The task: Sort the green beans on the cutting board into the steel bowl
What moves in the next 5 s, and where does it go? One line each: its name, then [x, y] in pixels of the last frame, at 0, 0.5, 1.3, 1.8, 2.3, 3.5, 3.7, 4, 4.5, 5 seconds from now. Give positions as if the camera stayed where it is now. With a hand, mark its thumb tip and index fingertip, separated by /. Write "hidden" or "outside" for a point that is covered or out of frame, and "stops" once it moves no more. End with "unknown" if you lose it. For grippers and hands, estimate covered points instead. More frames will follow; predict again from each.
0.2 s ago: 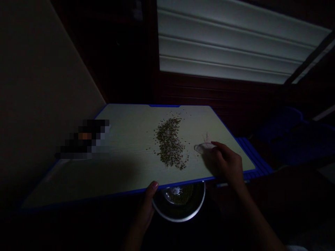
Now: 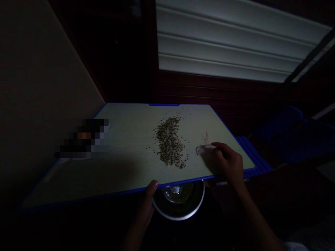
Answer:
clear plastic protractor: [207, 149] [202, 155] [200, 161] [198, 169] [198, 167] [200, 152] [198, 152] [197, 151] [200, 146] [191, 156]
right hand: [217, 150]/[212, 146] [213, 154]/[206, 151] [211, 159]/[203, 156] [209, 165]/[201, 162] [208, 165]/[202, 161] [211, 149]/[207, 146] [209, 149]/[206, 146] [209, 149]/[205, 146] [212, 147]/[209, 142] [198, 154]/[194, 150]

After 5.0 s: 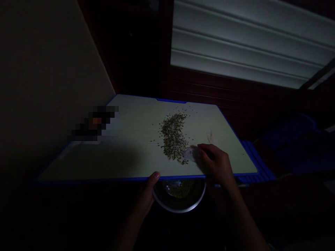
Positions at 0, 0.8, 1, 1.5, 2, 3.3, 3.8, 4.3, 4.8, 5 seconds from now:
clear plastic protractor: [194, 153] [192, 151] [194, 149] [199, 193] hidden hidden [213, 145] [214, 135] [209, 148] [211, 157]
steel bowl: [179, 192] [179, 191] [181, 191] [179, 197] [179, 203] [181, 199] [181, 198] [178, 198] stops
right hand: [201, 152]/[197, 147] [199, 152]/[196, 145] [203, 151]/[199, 144] [203, 178]/[201, 183] [185, 197]/[183, 199] [205, 164]/[204, 165] [214, 138]/[215, 139] [214, 122]/[218, 138] [216, 148]/[215, 144] [221, 160]/[222, 159]

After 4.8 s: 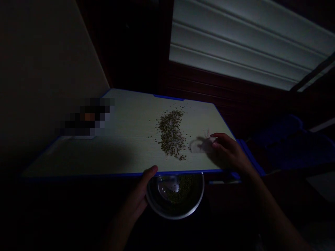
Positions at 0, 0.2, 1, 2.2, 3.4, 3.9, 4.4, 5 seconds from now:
clear plastic protractor: [206, 144] [208, 153] [197, 149] [201, 144] [197, 132] [199, 136] [198, 139] [197, 143]
right hand: [212, 144]/[211, 141] [218, 156]/[219, 155] [204, 157]/[205, 160] [206, 151]/[206, 153] [205, 131]/[203, 131] [206, 136]/[204, 135] [206, 139]/[205, 139] [204, 144]/[204, 143]

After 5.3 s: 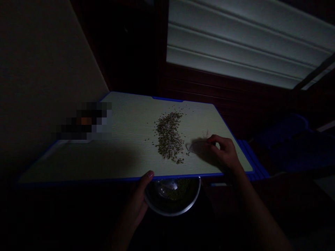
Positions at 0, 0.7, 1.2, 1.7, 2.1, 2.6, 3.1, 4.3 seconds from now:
clear plastic protractor: [198, 146] [198, 147] [199, 144] [197, 146] [196, 146] [197, 143] [193, 148] [219, 129]
right hand: [206, 145]/[207, 148] [208, 147]/[210, 150] [210, 143]/[210, 146] [205, 146]/[207, 149] [204, 147]/[205, 149] [205, 143]/[206, 147] [199, 149]/[202, 153] [230, 128]/[225, 131]

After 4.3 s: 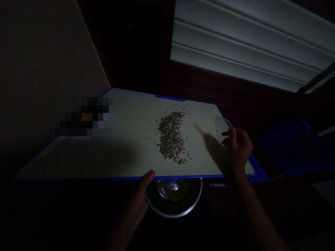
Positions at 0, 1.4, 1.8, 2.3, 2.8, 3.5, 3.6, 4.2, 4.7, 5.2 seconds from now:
clear plastic protractor: [222, 130] [211, 134] [210, 133] [209, 129] [208, 133] [211, 136] [212, 137] [212, 137] [210, 137] [201, 142]
right hand: [233, 130]/[228, 133] [218, 133]/[216, 135] [220, 132]/[218, 134] [215, 128]/[213, 130] [216, 131]/[214, 133] [220, 134]/[218, 136] [221, 135]/[218, 137] [220, 134]/[219, 136] [219, 135]/[216, 136] [212, 138]/[209, 139]

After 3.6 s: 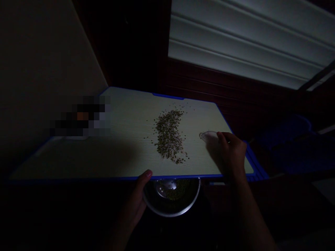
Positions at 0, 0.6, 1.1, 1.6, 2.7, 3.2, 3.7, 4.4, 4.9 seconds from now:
clear plastic protractor: [210, 136] [211, 136] [208, 136] [200, 141] [196, 150] [195, 158] [198, 163] [194, 155] [200, 156]
right hand: [219, 134]/[217, 135] [219, 133]/[217, 135] [217, 134]/[215, 135] [210, 137]/[208, 138] [204, 142]/[203, 146] [201, 148]/[200, 153] [202, 152]/[206, 160] [202, 149]/[201, 154] [210, 150]/[204, 150]

